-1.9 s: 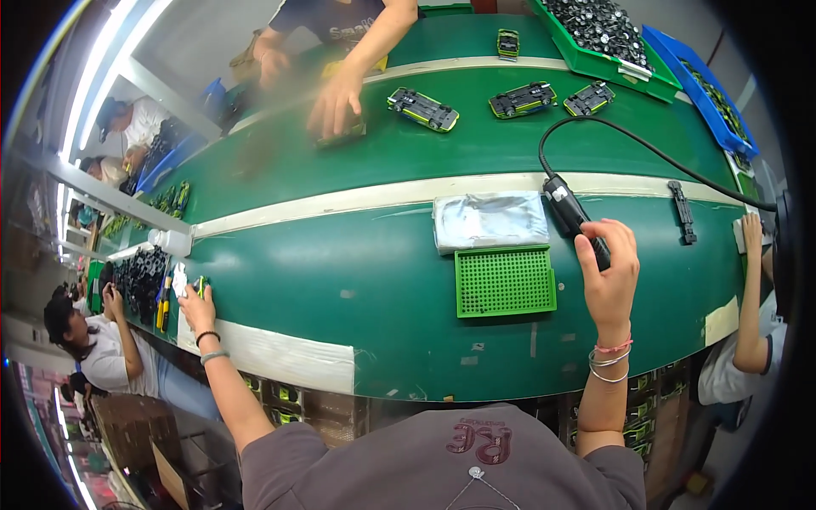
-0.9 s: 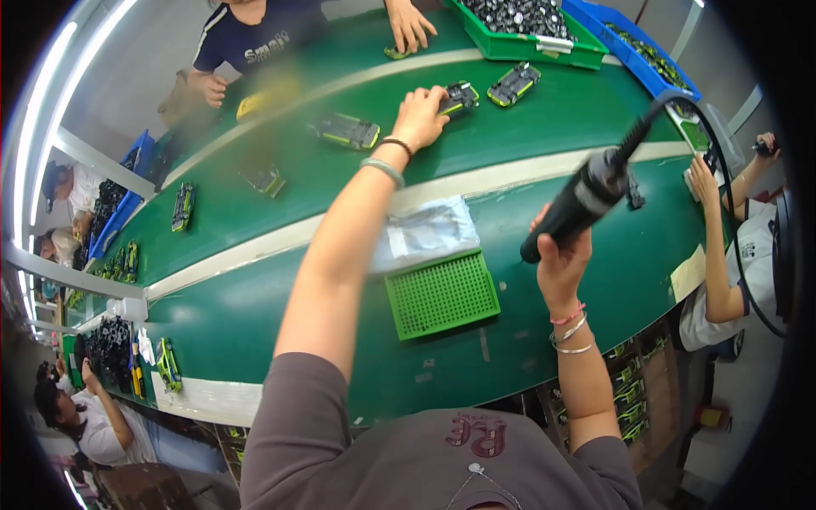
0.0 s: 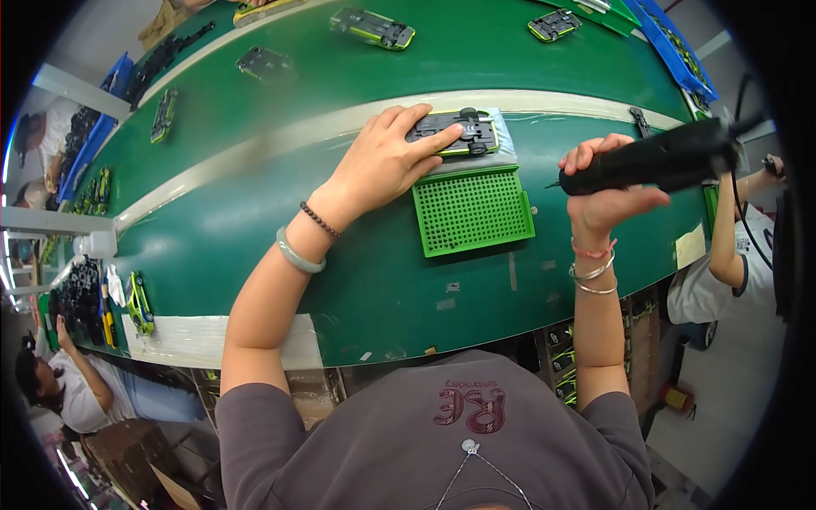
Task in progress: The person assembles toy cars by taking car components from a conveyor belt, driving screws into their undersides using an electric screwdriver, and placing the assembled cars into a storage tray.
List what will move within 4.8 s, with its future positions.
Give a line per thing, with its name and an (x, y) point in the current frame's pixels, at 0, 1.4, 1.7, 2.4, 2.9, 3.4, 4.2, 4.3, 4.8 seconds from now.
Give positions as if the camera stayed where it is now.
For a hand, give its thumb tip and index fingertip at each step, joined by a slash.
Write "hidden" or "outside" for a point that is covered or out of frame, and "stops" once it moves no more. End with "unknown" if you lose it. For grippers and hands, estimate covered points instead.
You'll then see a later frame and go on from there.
black electric screwdriver: (648, 161) (649, 97) (605, 65) (559, 44) (549, 158) (529, 153) (480, 15) (476, 18) (408, 16)
lime green and black toy car: (451, 133) (448, 134) (446, 133) (448, 136) (446, 135) (447, 134) (416, 141) stops
left hand: (432, 157)/(460, 129) (436, 160)/(461, 133) (431, 162)/(456, 132) (436, 161)/(459, 133) (435, 157)/(460, 128) (439, 160)/(460, 132) (395, 168)/(393, 119) (396, 169)/(395, 119) (397, 166)/(389, 122)
right hand: (670, 209)/(598, 142) (687, 182)/(573, 72) (639, 119)/(531, 67) (585, 69)/(503, 73) (602, 231)/(464, 168) (551, 223)/(434, 178) (541, 79)/(400, 58) (526, 76)/(397, 63) (424, 45)/(371, 87)

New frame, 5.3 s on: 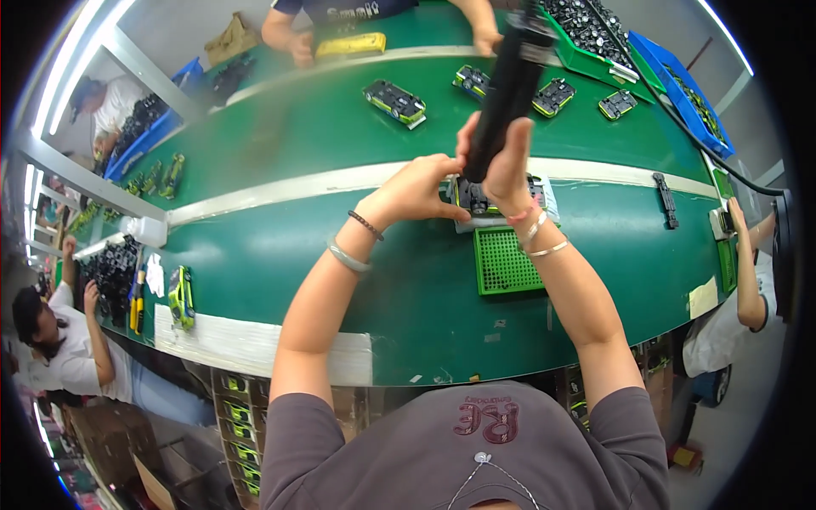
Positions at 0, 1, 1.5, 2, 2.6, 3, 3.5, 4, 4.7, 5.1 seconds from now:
black electric screwdriver: (507, 99) (656, 224) (654, 226) (653, 220) (655, 225) (650, 224) (652, 222) (646, 208) (644, 221) (645, 234)
lime green and black toy car: (492, 196) (427, 130) (410, 134) (397, 136) (362, 149) (279, 279) (332, 200) (247, 434) hidden hidden
left hand: (463, 218)/(462, 175) (430, 115)/(421, 107) (404, 144)/(407, 128) (385, 126)/(380, 125) (350, 171)/(353, 144) (289, 300)/(272, 271) (344, 222)/(335, 196) (251, 435)/(233, 432) (212, 400)/(211, 404) (428, 131)/(419, 110)
right hand: (543, 122)/(472, 136) (666, 256)/(622, 224) (666, 259)/(621, 225) (664, 249)/(619, 222) (668, 252)/(623, 221) (667, 250)/(621, 219) (668, 245)/(623, 216) (667, 221)/(618, 197) (666, 251)/(619, 216) (657, 272)/(612, 231)

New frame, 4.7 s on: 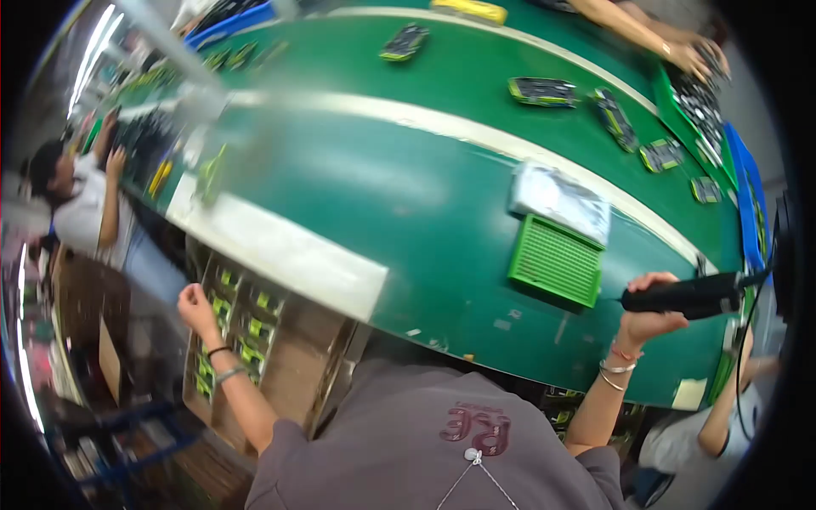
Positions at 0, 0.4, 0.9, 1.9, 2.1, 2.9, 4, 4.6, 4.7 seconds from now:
black electric screwdriver: (682, 296) (680, 306) (679, 304) (696, 327) (666, 281) (635, 243) (692, 198) (692, 194) (702, 243)
lime green and black toy car: (543, 92) (543, 92) (582, 116) (584, 205) (585, 206) hidden (585, 207) stops
left hand: (203, 278)/(200, 281) (533, 111)/(533, 90) (563, 131)/(575, 112) (562, 217)/(590, 202) (565, 219)/(592, 203) unknown
right hand: (689, 333)/(663, 280) (676, 345)/(652, 289) (673, 341)/(648, 288) (684, 388)/(667, 289) (662, 346)/(611, 248) (620, 302)/(566, 228) (694, 218)/(646, 187) (702, 226)/(650, 185) (707, 301)/(651, 209)

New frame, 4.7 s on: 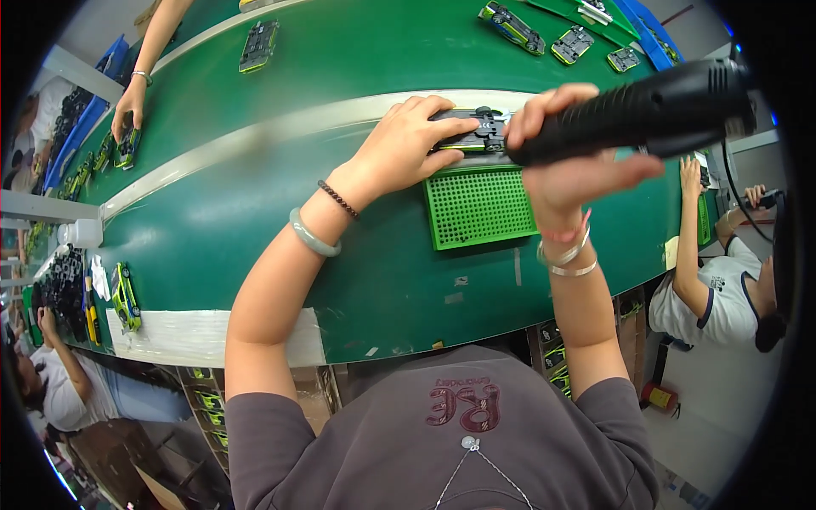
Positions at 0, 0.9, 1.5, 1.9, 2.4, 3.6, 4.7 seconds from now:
black electric screwdriver: (627, 117) (545, 152) (528, 30) (492, 23) (465, 27) (633, 173) (629, 148)
lime green and black toy car: (467, 133) (469, 130) (447, 135) (450, 133) (452, 137) (331, 64) (305, 82)
left hand: (454, 154)/(475, 123) (456, 154)/(473, 125) (413, 162)/(409, 111) (413, 161)/(413, 110) (410, 162)/(409, 117) (360, 54)/(353, 24) (296, 113)/(267, 96)
right hand: (662, 180)/(544, 104) (555, 226)/(457, 168) (563, 77)/(438, 56) (520, 70)/(423, 61) (485, 74)/(407, 72) (635, 205)/(591, 166) (639, 170)/(593, 145)

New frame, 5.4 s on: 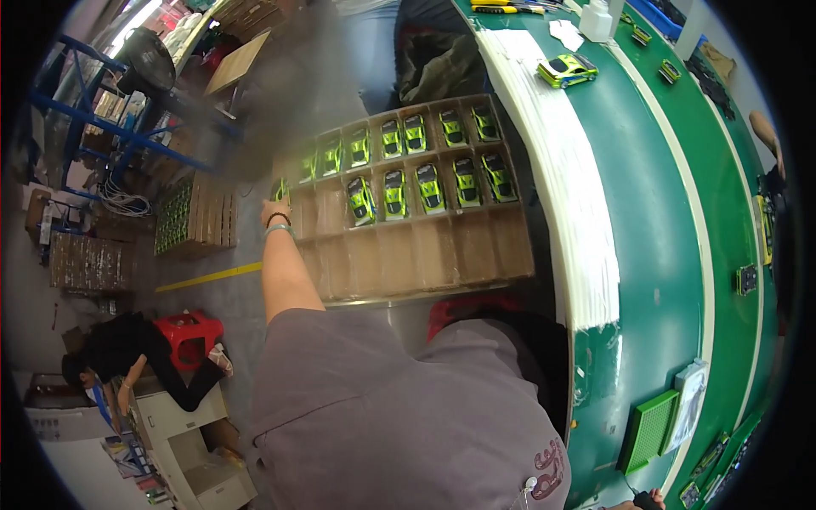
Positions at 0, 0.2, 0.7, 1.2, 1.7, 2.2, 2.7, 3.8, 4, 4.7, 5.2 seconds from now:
black electric screwdriver: (645, 500) (649, 499) outside outside outside outside outside (682, 478) (686, 473) hidden hidden
lime green and black toy car: (281, 193) (274, 188) (314, 161) hidden hidden hidden hidden hidden hidden hidden hidden
lime green and black toy car: (747, 278) (747, 278) (747, 278) (747, 278) (741, 276) (702, 405) (684, 410) stops
left hand: (285, 197)/(268, 206) (270, 196)/(260, 201) (295, 130)/(291, 128) (705, 168)/(704, 156) (734, 286)/(742, 265) (690, 391)/(708, 405) (674, 399)/(689, 409) stops
right hand: (664, 508)/(671, 478) (662, 509)/(668, 481) outside/(650, 508) outside/(647, 497) outside/(649, 493) outside/(651, 488) outside/(649, 493) (659, 496)/(676, 422) (665, 496)/(679, 424) unknown

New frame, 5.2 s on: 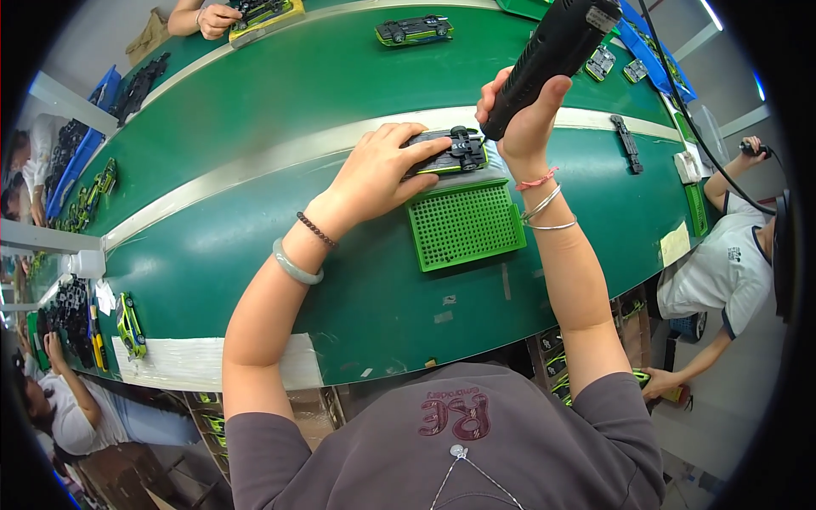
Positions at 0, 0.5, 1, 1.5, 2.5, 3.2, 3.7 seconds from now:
black electric screwdriver: (548, 61) (593, 145) (539, 185) (524, 168) (428, 43) (527, 50) (614, 183)
lime green and black toy car: (444, 152) (444, 150) (444, 153) (442, 151) (428, 154) (423, 152) (212, 136)
left hand: (429, 178)/(446, 142) (433, 173)/(447, 139) (432, 174)/(448, 141) (432, 180)/(444, 134) (395, 184)/(382, 142) (390, 175)/(388, 131) (231, 134)/(226, 107)
right hand: (571, 78)/(496, 92) (639, 231)/(507, 150) (570, 252)/(453, 202) (552, 241)/(442, 194) (456, 86)/(380, 95) (579, 104)/(446, 67) (629, 230)/(576, 178)

